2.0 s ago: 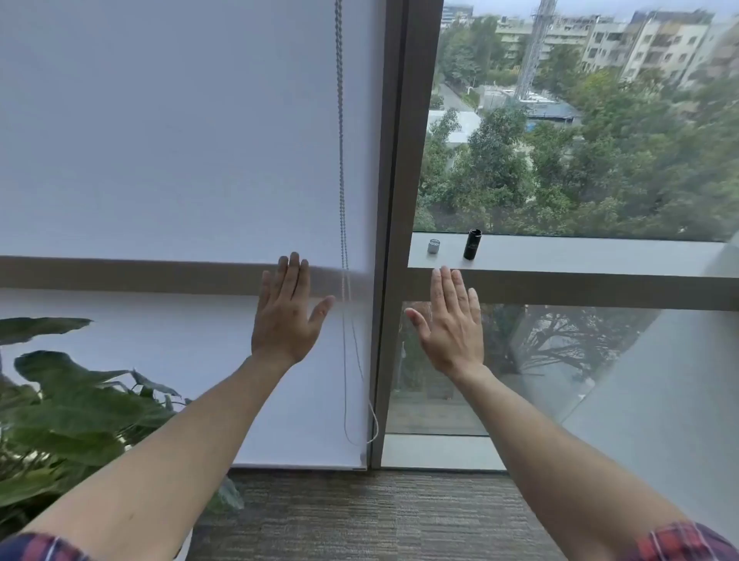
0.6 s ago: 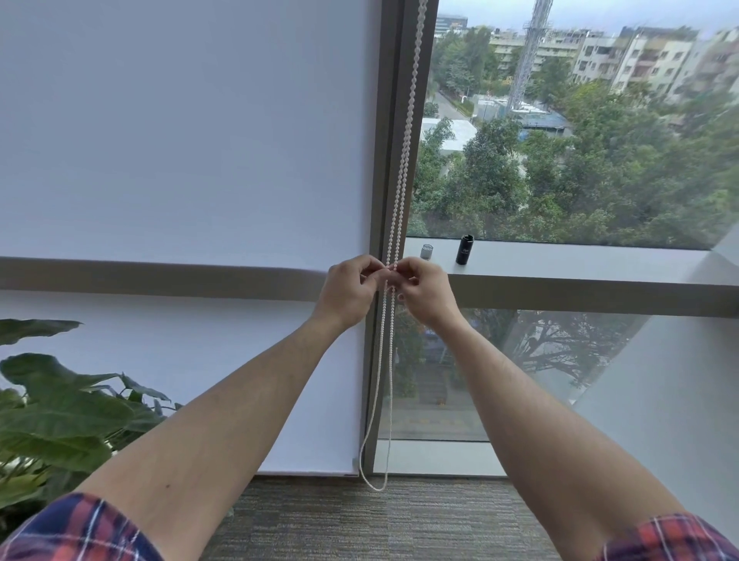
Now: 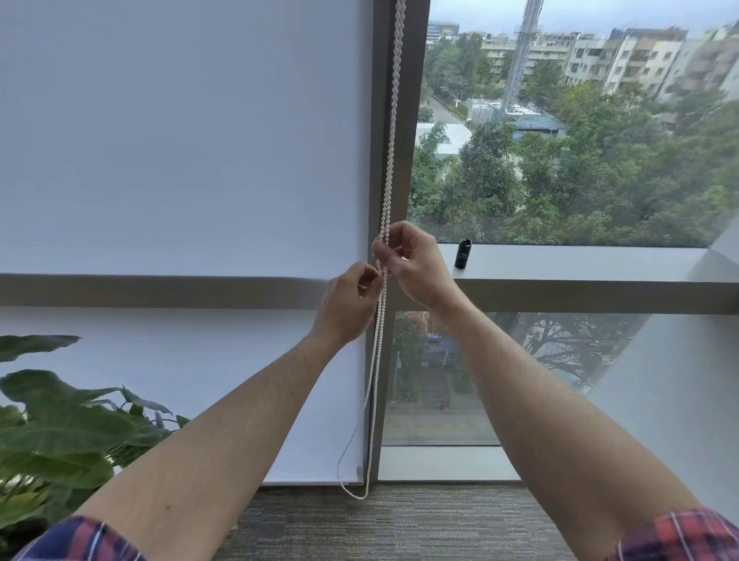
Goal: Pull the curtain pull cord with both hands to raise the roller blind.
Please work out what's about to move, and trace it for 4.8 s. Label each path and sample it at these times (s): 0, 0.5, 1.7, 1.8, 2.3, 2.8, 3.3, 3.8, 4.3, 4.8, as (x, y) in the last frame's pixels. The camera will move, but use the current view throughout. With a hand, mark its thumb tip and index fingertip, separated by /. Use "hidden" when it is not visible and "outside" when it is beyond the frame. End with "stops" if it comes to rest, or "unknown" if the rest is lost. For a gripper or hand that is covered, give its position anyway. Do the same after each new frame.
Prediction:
white beaded pull cord: (385, 249) (394, 249) (410, 251) (404, 250) (392, 258) (391, 248) (370, 262) (373, 265) (379, 271) (389, 246)
white roller blind: (185, 241) (185, 241) (185, 241) (185, 241) (194, 266) (196, 263) (177, 253) (157, 274) (178, 276) (185, 266)
left hand: (382, 276)/(379, 284) (369, 266)/(369, 271) (375, 312)/(377, 316) (378, 305)/(377, 308) (375, 238)/(385, 245) (391, 243)/(399, 256) (368, 276)/(369, 292) (365, 286)/(368, 301) (388, 288)/(387, 307) (382, 198)/(408, 204)
right hand: (375, 243)/(382, 251) (395, 261)/(387, 276) (403, 222)/(392, 238) (396, 234)/(387, 251) (383, 267)/(382, 284) (377, 284)/(366, 279) (375, 311)/(370, 323) (372, 200)/(356, 221) (378, 221)/(369, 245) (386, 252)/(374, 267)

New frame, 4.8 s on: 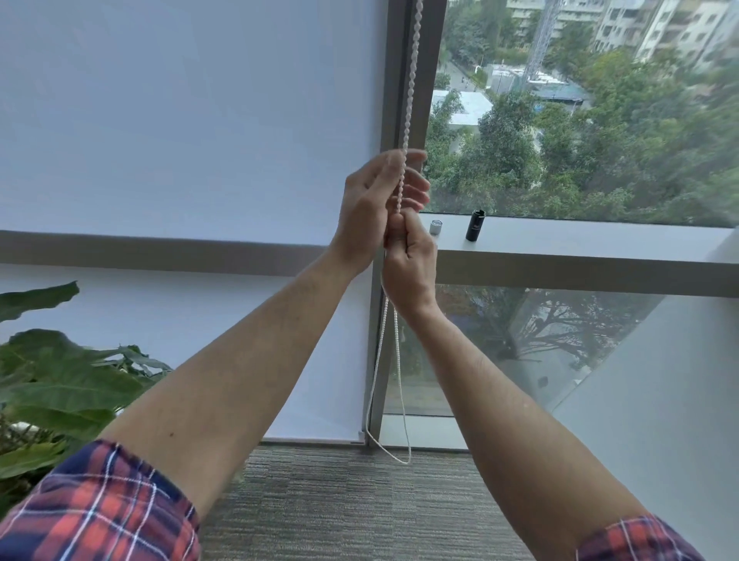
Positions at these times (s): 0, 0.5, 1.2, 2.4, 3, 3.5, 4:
white beaded pull cord: (400, 211) (407, 221) (397, 221) (403, 215) (391, 207) (406, 238) (408, 225)
white roller blind: (188, 219) (185, 211) (175, 213) (187, 199) (175, 204) stops
left hand: (395, 159)/(421, 167) (405, 175)/(417, 204) (397, 227)/(404, 244) (397, 129)/(408, 166) (386, 171)/(402, 189) (391, 213)/(410, 219) (386, 277)/(396, 296)
right hand: (396, 218)/(383, 232) (397, 266)/(390, 280) (409, 95)/(384, 111) (394, 232)/(382, 231) (423, 144)/(393, 138) (410, 121)/(387, 144) (404, 218)/(388, 241)

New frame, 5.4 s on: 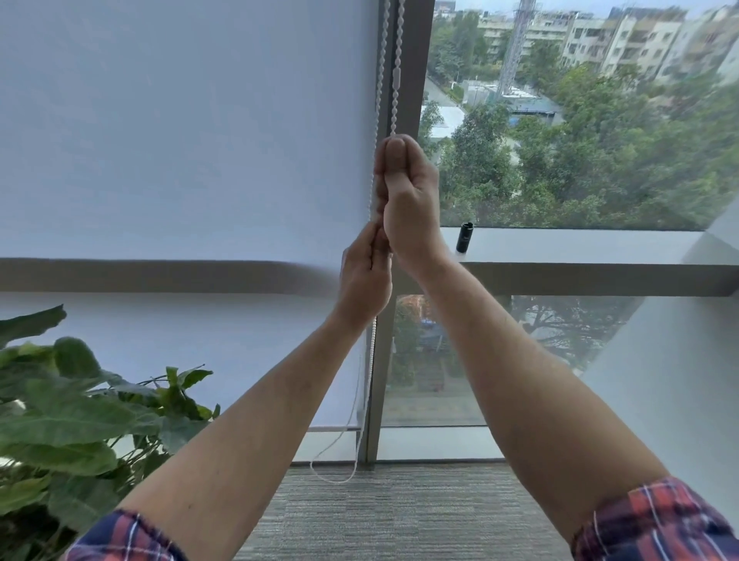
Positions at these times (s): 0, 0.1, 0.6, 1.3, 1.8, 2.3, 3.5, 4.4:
white beaded pull cord: (386, 226) (386, 233) (396, 237) (396, 237) (384, 237) (401, 231) (385, 236) (409, 231)
white roller blind: (185, 213) (184, 219) (187, 219) (196, 214) (185, 208) (188, 197) (184, 185) (187, 177)
left hand: (383, 231)/(398, 239) (383, 232)/(395, 248) (374, 243)/(390, 216) (399, 207)/(410, 226) (388, 245)/(400, 259) (385, 276)/(404, 282) (388, 256)/(400, 278) (414, 167)/(431, 184)
right hand: (390, 147)/(380, 174) (393, 145)/(384, 175) (397, 211)/(385, 235) (424, 215)/(391, 227) (391, 155)/(375, 183) (397, 221)/(391, 253) (399, 140)/(370, 155) (400, 231)/(387, 241)

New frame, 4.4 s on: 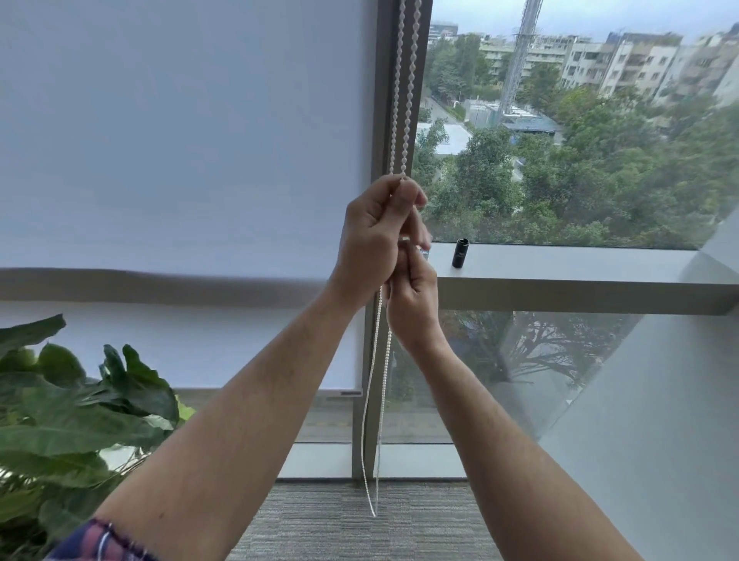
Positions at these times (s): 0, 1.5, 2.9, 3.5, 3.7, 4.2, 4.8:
white beaded pull cord: (400, 249) (394, 271) (388, 254) (391, 237) stops
white roller blind: (185, 194) (184, 183) (190, 157) (181, 135) (179, 123) (183, 123) (169, 111)
left hand: (405, 187)/(421, 204) (365, 257)/(410, 269) (389, 284)/(399, 300) (382, 218)/(407, 241) (380, 171)/(406, 187) (398, 195)/(411, 212) (396, 269)/(406, 282)
right hand: (392, 247)/(378, 258) (405, 157)/(390, 189) (394, 133)/(366, 148) (387, 199)/(378, 229) (385, 246)/(377, 273) (395, 241)/(380, 279) (403, 131)/(387, 159)

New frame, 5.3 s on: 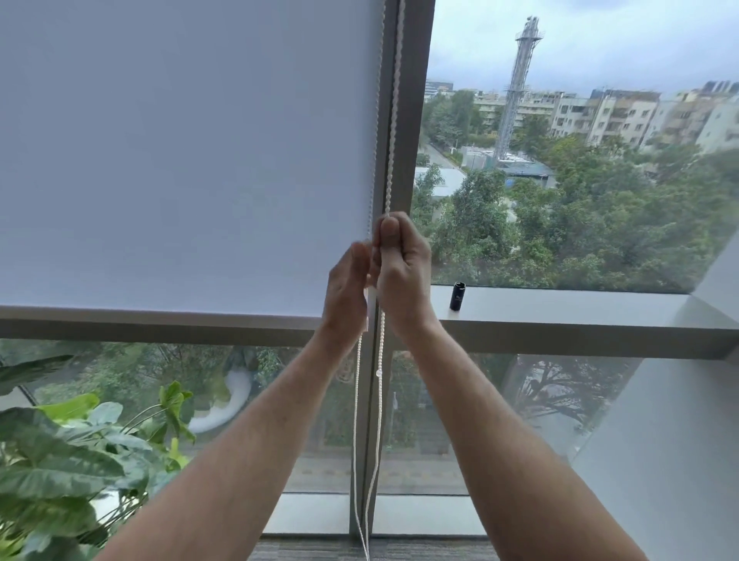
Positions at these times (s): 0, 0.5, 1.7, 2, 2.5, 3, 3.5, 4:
white beaded pull cord: (382, 272) (386, 267) (384, 254) (392, 248) (404, 237) (394, 220) (392, 218) (402, 203)
white roller blind: (187, 162) (196, 141) (187, 112) (190, 101) (194, 74) (190, 44) (189, 2) outside
left hand: (365, 239)/(396, 258) (392, 201)/(409, 220) (382, 316)/(393, 333) (389, 348)/(398, 364) (371, 293)/(399, 276) (406, 181)/(433, 198) (398, 254)/(414, 280) (407, 297)/(421, 324)
right hand: (385, 221)/(375, 245) (378, 286)/(376, 307) (395, 141)/(382, 159) (394, 200)/(384, 220) (404, 247)/(393, 267) (388, 296)/(381, 313) (425, 256)/(402, 260) (413, 114)/(388, 137)

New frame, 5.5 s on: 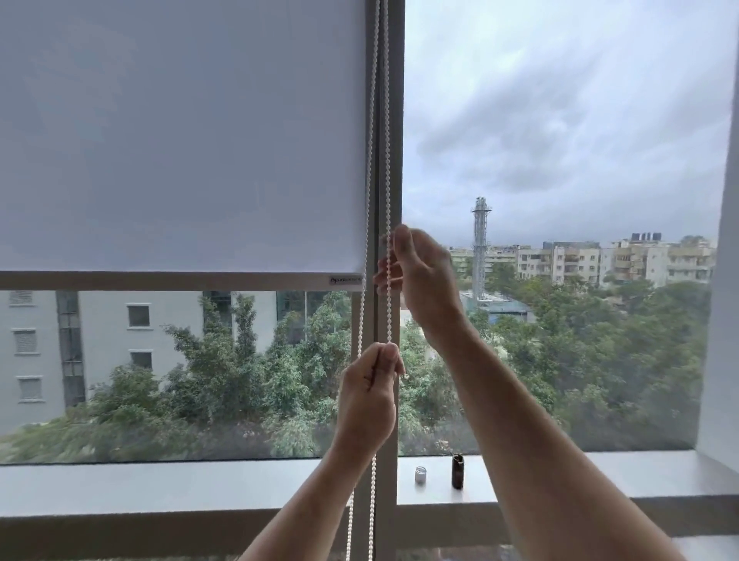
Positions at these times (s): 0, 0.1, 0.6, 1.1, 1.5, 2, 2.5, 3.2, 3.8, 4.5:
white beaded pull cord: (388, 295) (391, 285) (386, 269) (388, 274) (378, 254) (386, 244) (390, 214) (406, 182) (383, 153) (377, 137)
white roller blind: (182, 145) (175, 135) (168, 119) (175, 99) (158, 65) (134, 24) outside outside outside outside
left hand: (391, 345)/(405, 375) (395, 348)/(407, 377) (359, 243)/(399, 269) (386, 233)/(406, 252) (385, 282)/(409, 298) (391, 292)/(411, 321) (385, 110)/(413, 145) (404, 200)/(422, 241) (343, 34)/(371, 76) (388, 43)/(396, 93)
right hand: (401, 228)/(382, 248) (389, 194)/(372, 213) (382, 239)/(369, 264) (383, 304)/(379, 336) (410, 188)/(388, 207) (381, 181)/(366, 201) (382, 242)/(373, 272) (399, 37)/(375, 66) (376, 107)/(349, 117) (382, 134)/(382, 168)

